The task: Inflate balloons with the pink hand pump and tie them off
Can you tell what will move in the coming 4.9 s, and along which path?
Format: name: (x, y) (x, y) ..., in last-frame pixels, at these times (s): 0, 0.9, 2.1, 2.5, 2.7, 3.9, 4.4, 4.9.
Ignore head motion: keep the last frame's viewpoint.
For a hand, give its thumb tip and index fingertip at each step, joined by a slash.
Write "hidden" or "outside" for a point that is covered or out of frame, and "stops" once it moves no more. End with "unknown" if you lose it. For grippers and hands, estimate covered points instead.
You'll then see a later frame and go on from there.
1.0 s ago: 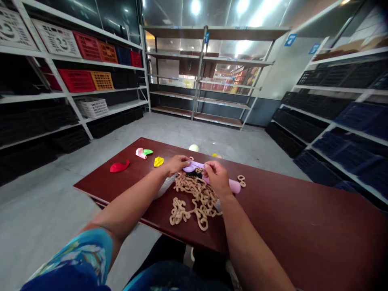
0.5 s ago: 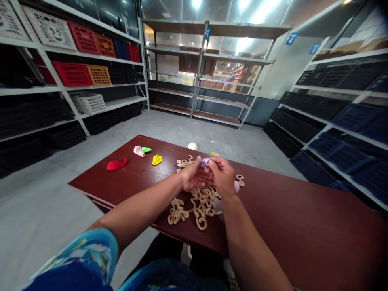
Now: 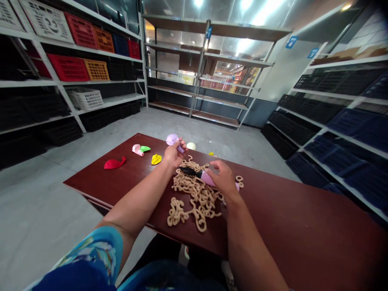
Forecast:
lavender balloon: (173, 141) (165, 147) (162, 153) (143, 142) (148, 147) (161, 146) (145, 142) (156, 141)
pink hand pump: (208, 178) (205, 170) (195, 170) (204, 167) (210, 167) (206, 166) (213, 165) (203, 166)
left hand: (180, 142)/(181, 140) (171, 147)/(169, 144) (169, 142)/(170, 153) (156, 137)/(159, 147) (159, 141)/(162, 151) (177, 144)/(177, 155) (163, 140)/(164, 148) (173, 141)/(173, 152)
right hand: (208, 169)/(210, 165) (210, 179)/(212, 170) (200, 183)/(204, 168) (215, 177)/(217, 170) (222, 173)/(222, 167) (214, 170)/(217, 164) (222, 172)/(225, 167) (209, 174)/(213, 168)

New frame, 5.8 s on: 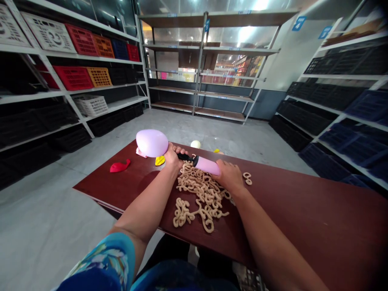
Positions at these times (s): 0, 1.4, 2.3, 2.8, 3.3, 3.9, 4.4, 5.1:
lavender balloon: (152, 143) (143, 145) (140, 145) (143, 142) (140, 143) (132, 142) (145, 143) (132, 143)
pink hand pump: (206, 165) (212, 167) (210, 167) (205, 165) (210, 166) (215, 165) (204, 166) (214, 167)
left hand: (170, 141)/(174, 151) (164, 141)/(165, 152) (164, 141)/(164, 150) (168, 140)/(168, 150) (167, 141)/(166, 150) (161, 141)/(160, 149) (174, 143)/(173, 152) (162, 141)/(162, 149)
right hand: (215, 173)/(218, 166) (222, 175)/(225, 169) (220, 174)/(223, 169) (216, 173)/(218, 167) (220, 174)/(222, 167) (226, 173)/(227, 167) (214, 174)/(216, 167) (224, 175)/(226, 169)

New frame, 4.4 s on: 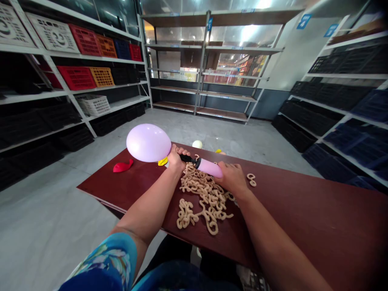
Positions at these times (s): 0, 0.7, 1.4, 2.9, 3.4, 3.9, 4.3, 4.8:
lavender balloon: (149, 143) (135, 143) (132, 142) (150, 140) (137, 143) (143, 137) (134, 141) (140, 138)
pink hand pump: (207, 167) (218, 168) (217, 168) (213, 164) (222, 164) (216, 163) (220, 165) (214, 165)
left hand: (177, 144)/(176, 152) (165, 141)/(165, 150) (164, 141)/(164, 149) (182, 143)/(181, 153) (169, 141)/(169, 150) (176, 141)/(175, 150) (167, 141)/(167, 150) (174, 142)/(174, 150)
right hand: (217, 175)/(219, 168) (228, 176)/(230, 170) (228, 175)/(229, 169) (223, 171)/(224, 163) (232, 170)/(234, 162) (226, 170)/(226, 162) (231, 172)/(233, 165) (225, 173)/(226, 168)

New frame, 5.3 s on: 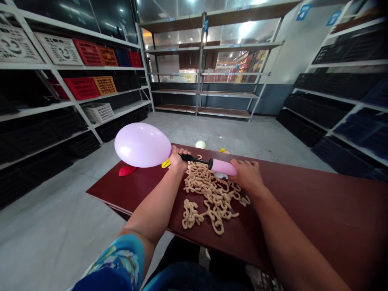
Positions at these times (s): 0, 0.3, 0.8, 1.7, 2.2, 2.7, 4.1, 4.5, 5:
lavender balloon: (143, 145) (151, 144) (146, 144) (188, 121) (223, 126) (279, 135) (187, 116) (187, 124) (206, 123)
pink hand pump: (221, 167) (216, 166) (221, 168) (224, 180) (224, 183) (225, 186) stops
beige rope piece: hidden hidden hidden hidden hidden hidden (201, 204) (213, 180) (227, 162)
left hand: (176, 145)/(177, 153) (183, 145)/(184, 155) (179, 146)/(180, 155) (183, 149)/(182, 152) unknown
right hand: (232, 174)/(233, 167) (226, 173)/(228, 167) (229, 176)/(231, 168) (213, 183)/(212, 173) unknown

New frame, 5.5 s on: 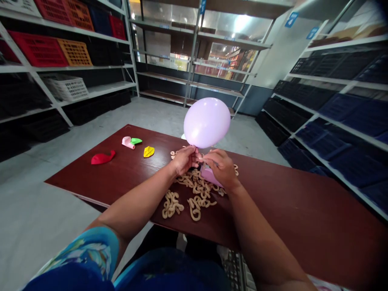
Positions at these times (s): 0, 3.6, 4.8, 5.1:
lavender balloon: (207, 123) (226, 118) (205, 126) (205, 129)
beige rope piece: (202, 158) (195, 154) (198, 156) (198, 156)

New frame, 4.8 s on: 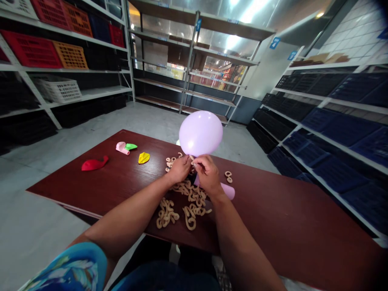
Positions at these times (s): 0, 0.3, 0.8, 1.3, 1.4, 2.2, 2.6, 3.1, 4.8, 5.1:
lavender balloon: (201, 134) (201, 137) (201, 136) (204, 129) (196, 127) (202, 129) (191, 134) (198, 131) hidden hidden
pink hand pump: (223, 189) (223, 189) (223, 189) (223, 189) (223, 189) (223, 189) (223, 189) (223, 189) (202, 181) (204, 179)
yellow balloon: (144, 158) (144, 158) (144, 158) (144, 158) (144, 158) (144, 158) (144, 158) (144, 158) (160, 138) hidden
beige rope piece: (193, 162) (193, 163) (196, 162) (198, 162) (196, 162) (196, 163) (206, 165) (204, 164) hidden hidden
left hand: (192, 158)/(192, 165) (194, 161)/(193, 166) (196, 161)/(195, 166) (196, 161)/(196, 166) (194, 160)/(195, 165) (193, 160)/(192, 166) (205, 168)/(197, 175) (200, 163)/(197, 170) (157, 140)/(156, 137) unknown
right hand: (198, 164)/(193, 163) (196, 163)/(197, 162) (197, 161)/(198, 164) (199, 162)/(200, 164) (198, 163)/(199, 164) (198, 162)/(199, 162) (209, 158)/(208, 159) (210, 158)/(209, 158) (202, 184)/(206, 178) (207, 186)/(207, 178)

